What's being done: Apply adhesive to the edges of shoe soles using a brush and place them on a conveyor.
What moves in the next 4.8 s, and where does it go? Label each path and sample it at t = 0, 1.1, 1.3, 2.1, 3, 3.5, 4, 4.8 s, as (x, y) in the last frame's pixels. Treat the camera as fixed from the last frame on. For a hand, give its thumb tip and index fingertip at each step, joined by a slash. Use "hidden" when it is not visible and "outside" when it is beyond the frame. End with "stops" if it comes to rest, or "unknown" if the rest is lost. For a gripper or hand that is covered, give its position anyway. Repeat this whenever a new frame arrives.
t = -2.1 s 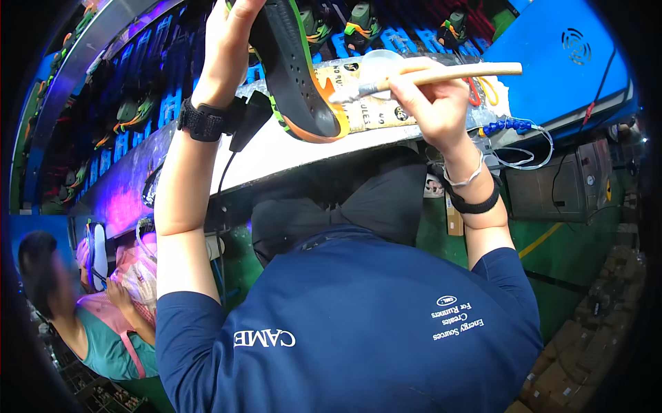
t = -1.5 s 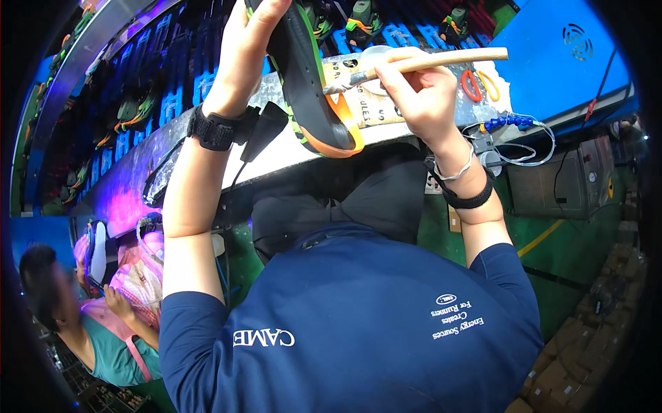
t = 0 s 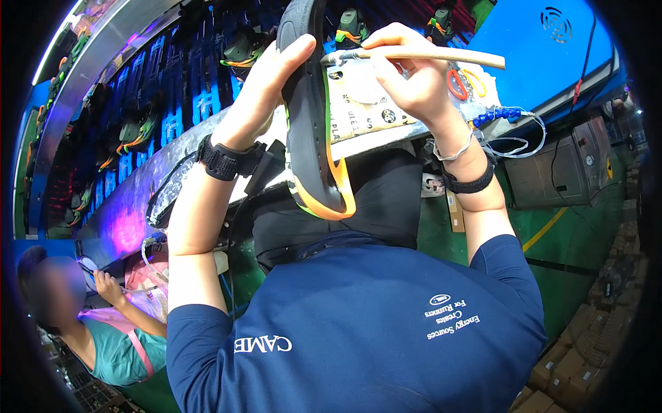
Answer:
wooden-handled glue brush: (414, 54) (421, 102) (420, 118) (525, 132) (516, 144) (520, 139) (472, 98) (397, 86)
black sole with orange and green trim: (308, 112) (311, 119) (317, 126) outside outside outside stops
left hand: (308, 42)/(322, 41) (297, 38)/(312, 32) (340, 29)/(336, 3) unknown
right hand: (374, 61)/(374, 54) (387, 117)/(381, 106) (393, 135)/(384, 132) (527, 133)/(522, 124) (519, 147)/(512, 138) (526, 141)/(519, 133) (481, 98)/(470, 90) (408, 86)/(397, 78)

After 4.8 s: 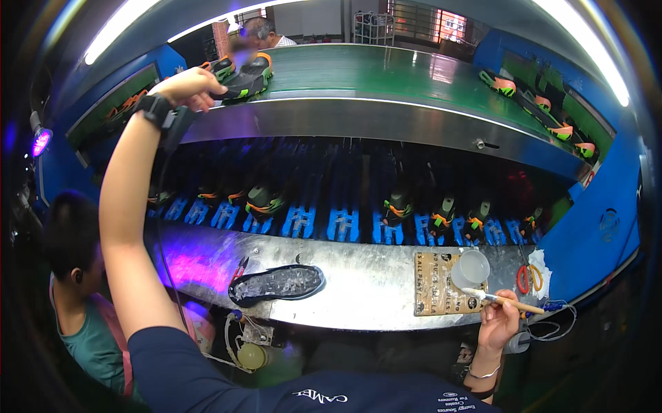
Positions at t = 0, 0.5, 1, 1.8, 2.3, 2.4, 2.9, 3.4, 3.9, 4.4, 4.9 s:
wooden-handled glue brush: (503, 300) (506, 307) (519, 269) (503, 261) (512, 268) (506, 274) (501, 275) (507, 277) (502, 287) (507, 295) (503, 291)
black sole with orange and green trim: (244, 82) (237, 87) (281, 160) (382, 314) (395, 325) (396, 332) (393, 343) (392, 339) (407, 342) (413, 339) (415, 341)
left hand: (224, 87)/(217, 92) (252, 88)/(235, 91) unknown
right hand: (510, 303)/(504, 294) (511, 308)/(506, 299) (507, 265)/(506, 263) (492, 263)/(491, 263) (497, 271)/(495, 265) (488, 277)/(489, 271) (477, 279)/(479, 272) (486, 281)/(488, 275) (480, 288)/(483, 287) (486, 294)/(487, 293) (478, 297)/(480, 289)

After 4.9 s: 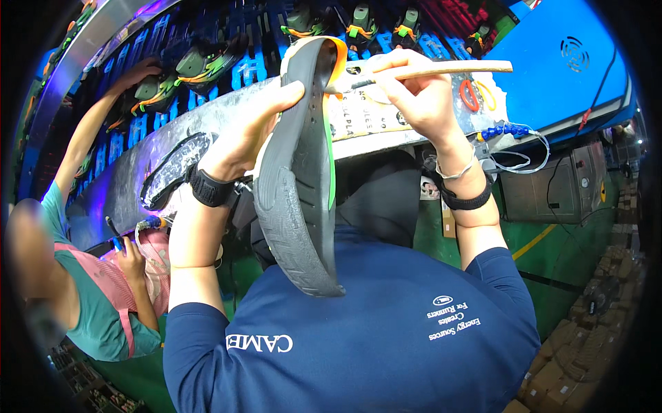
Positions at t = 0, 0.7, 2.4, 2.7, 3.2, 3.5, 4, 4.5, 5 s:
wooden-handled glue brush: (418, 72) (421, 103) (467, 84) (475, 90) (481, 101) (517, 122) (507, 137) (515, 143) (504, 125)
black sole with orange and green trim: (300, 165) (289, 164) (295, 145) (306, 143) (310, 134) outside hidden outside outside
left hand: (294, 87)/(314, 85) (303, 83)/(321, 91) (363, 56)/(373, 84) (386, 57)/(384, 77) (377, 46)/(381, 65) unknown
right hand: (378, 84)/(377, 72) (376, 125)/(372, 117) (441, 86)/(435, 83) (451, 88)/(446, 85) (470, 96)/(463, 87) (513, 117)/(510, 113) (507, 135)/(502, 128) (513, 141)/(510, 135) (504, 124)/(496, 117)

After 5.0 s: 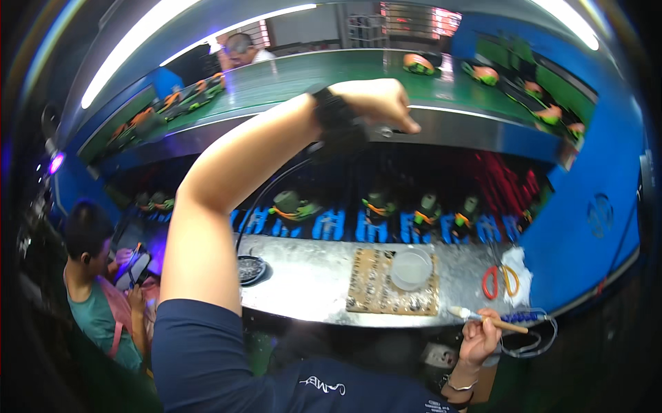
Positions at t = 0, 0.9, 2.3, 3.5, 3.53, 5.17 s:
wooden-handled glue brush: (489, 321) (391, 296) (470, 278) (429, 271) (422, 276) (402, 300)
black sole with orange and green trim: (197, 97) (184, 105) (281, 290) hidden hidden hidden
left hand: (410, 128)/(392, 109) (181, 112)/(177, 113) (281, 255)/(322, 248) unknown
right hand: (489, 321)/(485, 313) (390, 296)/(390, 291) (450, 273)/(451, 272) (409, 272)/(410, 268) (400, 277)/(402, 272) (381, 298)/(381, 292)

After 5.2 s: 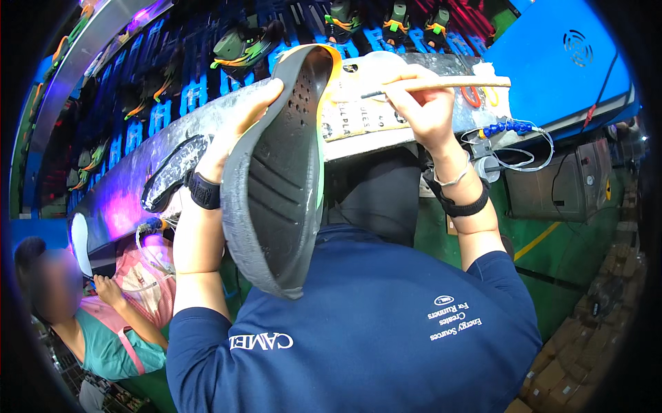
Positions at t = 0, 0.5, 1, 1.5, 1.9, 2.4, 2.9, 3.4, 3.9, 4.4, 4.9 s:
wooden-handled glue brush: (422, 85) (419, 81) (420, 104) (417, 75) (411, 78) (411, 113) (396, 152) (390, 143) (514, 119) (503, 140) (496, 135)
black sole with orange and green trim: hidden (291, 172) (284, 172) (282, 176) (281, 175) (278, 174) (279, 173) (284, 174) (269, 38) hidden outside
right hand: (392, 88)/(390, 80) (380, 90)/(379, 87) (377, 122)/(374, 120) (384, 81)/(380, 76) (380, 82)/(375, 75) (375, 128)/(371, 125) (365, 189)/(357, 174) (357, 172)/(346, 167) (514, 121)/(502, 104) (505, 142)/(497, 134) (497, 137)/(489, 131)

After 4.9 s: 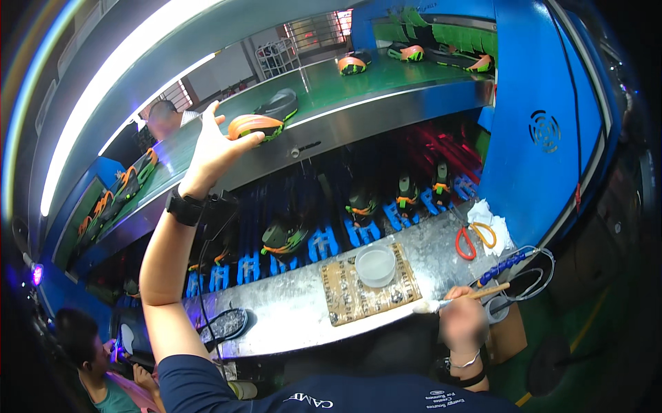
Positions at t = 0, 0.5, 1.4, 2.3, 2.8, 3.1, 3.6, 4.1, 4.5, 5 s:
wooden-handled glue brush: (463, 298) (485, 284) (403, 306) (403, 308) (416, 244) (403, 240) (411, 245) (360, 268) (354, 265) (359, 269)
black sole with orange and green trim: (265, 116) (285, 79) (279, 86) (279, 86) hidden hidden hidden hidden hidden hidden
black sole with orange and green trim: hidden hidden (148, 171) (139, 194) (183, 230) (295, 320) (283, 321) (293, 343) (288, 348) (284, 348)
left hand: (257, 135)/(214, 105) (293, 79)/(267, 57) (135, 188)/(129, 186) (146, 190)/(138, 187) (165, 185)/(176, 176) (276, 298)/(309, 286) (265, 301)/(289, 301) (276, 309)/(302, 310) (277, 314)/(300, 316) (279, 310)/(298, 311)
right hand: (464, 301)/(458, 297) (485, 288)/(479, 285) (405, 305)/(402, 300) (404, 308)/(399, 301) (402, 250)/(403, 248) (388, 249)/(391, 248) (395, 254)/(398, 254) (337, 276)/(340, 273) (332, 271)/(334, 268) (338, 274)/(340, 272)

